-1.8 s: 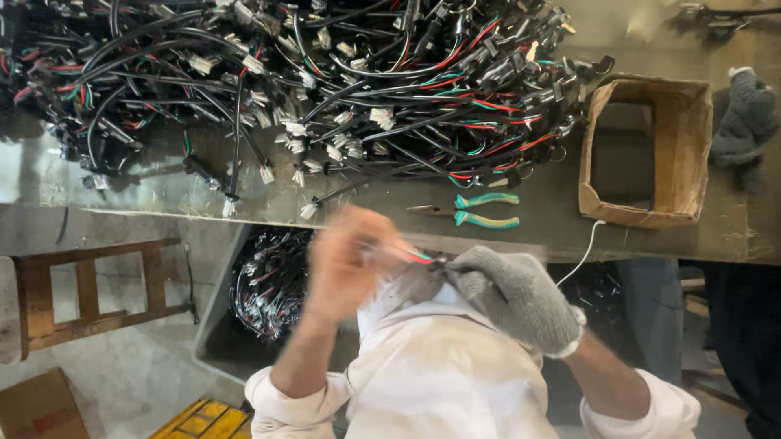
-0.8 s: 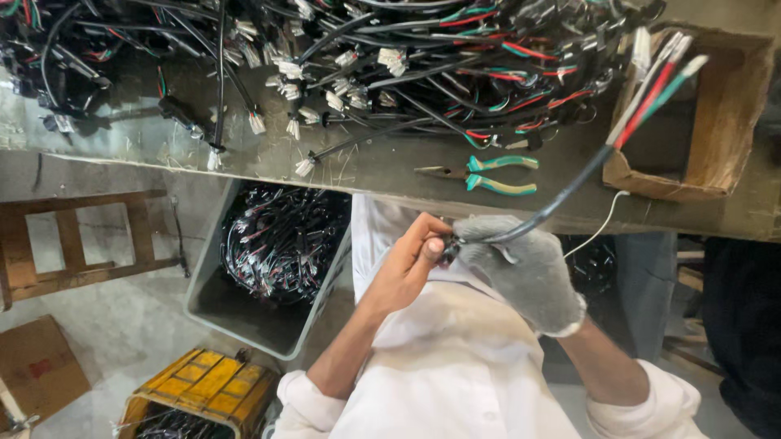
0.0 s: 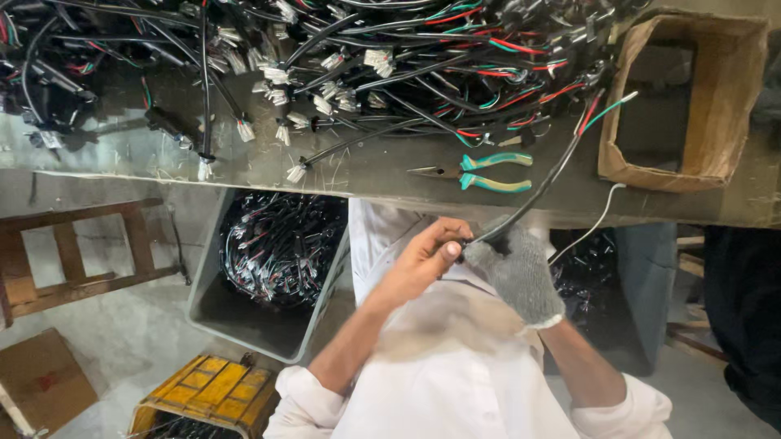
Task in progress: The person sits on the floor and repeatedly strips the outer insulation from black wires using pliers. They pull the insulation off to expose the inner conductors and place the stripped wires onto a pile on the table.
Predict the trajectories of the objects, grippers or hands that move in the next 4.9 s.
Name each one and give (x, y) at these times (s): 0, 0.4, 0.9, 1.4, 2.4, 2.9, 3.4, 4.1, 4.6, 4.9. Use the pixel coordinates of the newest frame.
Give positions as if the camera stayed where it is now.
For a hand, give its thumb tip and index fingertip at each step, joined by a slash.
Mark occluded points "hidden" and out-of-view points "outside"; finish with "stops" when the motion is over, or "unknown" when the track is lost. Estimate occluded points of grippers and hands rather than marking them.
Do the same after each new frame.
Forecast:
teal-handled needle-nose pliers: (475, 173) (470, 174) (462, 253) (469, 249) (453, 247) (473, 258) (486, 175) (494, 173) stops
black cable with colored wires: (543, 189) (505, 165) (516, 198) (505, 195) (508, 181) (428, 170) hidden hidden hidden hidden
black cable with colored wires: hidden hidden hidden hidden hidden hidden hidden (462, 215) (419, 230) (416, 206)
left hand: (461, 246)/(468, 235) (416, 224)/(425, 219) (445, 265)/(437, 244) (443, 261)/(435, 237) (436, 244)/(424, 220) (385, 267)/(359, 244) (363, 137)/(361, 117) (445, 218)/(448, 194) (400, 227)/(382, 217) (351, 217)/(336, 193)
right hand: (468, 250)/(480, 238) (467, 214)/(490, 173) (459, 262)/(458, 243) (461, 261)/(463, 243) (439, 254)/(444, 236) (450, 266)/(458, 241) (460, 194)/(486, 156) (494, 225)/(497, 212) (463, 257)/(460, 232) (465, 245)/(461, 233)

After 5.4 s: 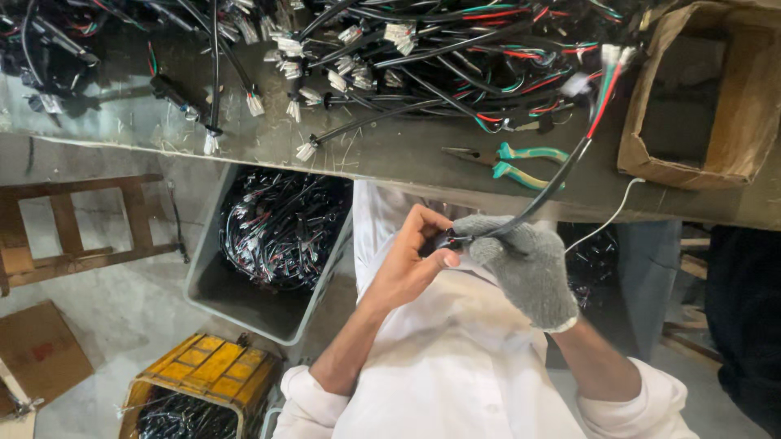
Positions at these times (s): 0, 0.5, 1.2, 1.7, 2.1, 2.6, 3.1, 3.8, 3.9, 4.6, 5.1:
teal-handled needle-nose pliers: (509, 162) (509, 162) (509, 162) (511, 242) (478, 244) (478, 250) (483, 251) (470, 246) (467, 247) (482, 252) (480, 229)
black cable with colored wires: (549, 191) (574, 191) (549, 196) (508, 182) (533, 208) (517, 193) (502, 173) (499, 169) (502, 168) (517, 199) (364, 148)
left hand: (459, 255)/(446, 227) (458, 251)/(457, 227) (467, 246)/(474, 228) (447, 248)/(436, 215) (458, 263)/(453, 241) (448, 248)/(440, 222) (446, 241)/(433, 216) (438, 234)/(432, 208) (433, 231)/(431, 206) (449, 260)/(445, 234) (383, 235)/(362, 220)
right hand: (476, 246)/(472, 227) (467, 252)/(478, 232) (476, 241)/(481, 231) (477, 239)/(500, 222) (471, 250)/(472, 236) (467, 266)/(471, 240) (465, 262)/(477, 233) (457, 259)/(470, 228) (459, 260)/(469, 223) (463, 264)/(470, 239) (456, 239)/(470, 211)

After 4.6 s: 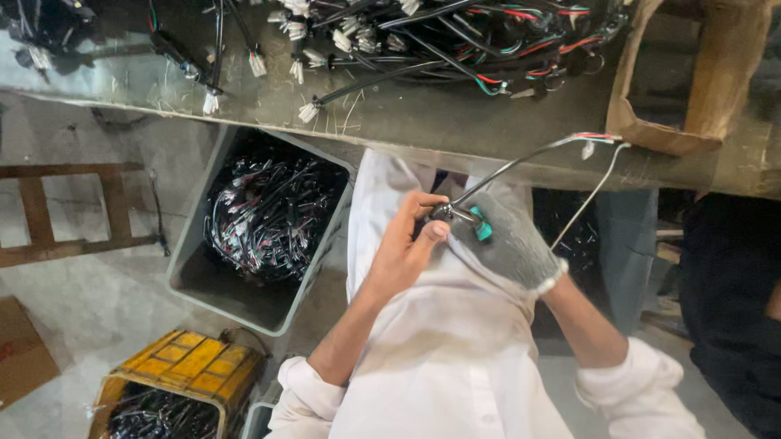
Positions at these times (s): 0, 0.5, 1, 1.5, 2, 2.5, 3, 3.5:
teal-handled needle-nose pliers: (477, 222) (476, 195) (498, 130) (510, 130) stops
black cable with colored wires: (512, 163) (363, 119) hidden hidden hidden hidden hidden hidden
black cable with colored wires: hidden hidden hidden outside (460, 171) (435, 203) (534, 145) (540, 162)
left hand: (447, 224)/(442, 202) (380, 206)/(359, 191) (406, 76)/(397, 48) outside (440, 185)/(437, 161) (415, 199)/(400, 193) (465, 238)/(461, 205) (457, 230)/(462, 213)
right hand: (458, 235)/(465, 209) (453, 205)/(467, 178) (473, 144)/(502, 108) (494, 151)/(523, 118) (503, 186)/(499, 172) (465, 232)/(461, 201) (494, 204)/(480, 203) (468, 232)/(476, 214)

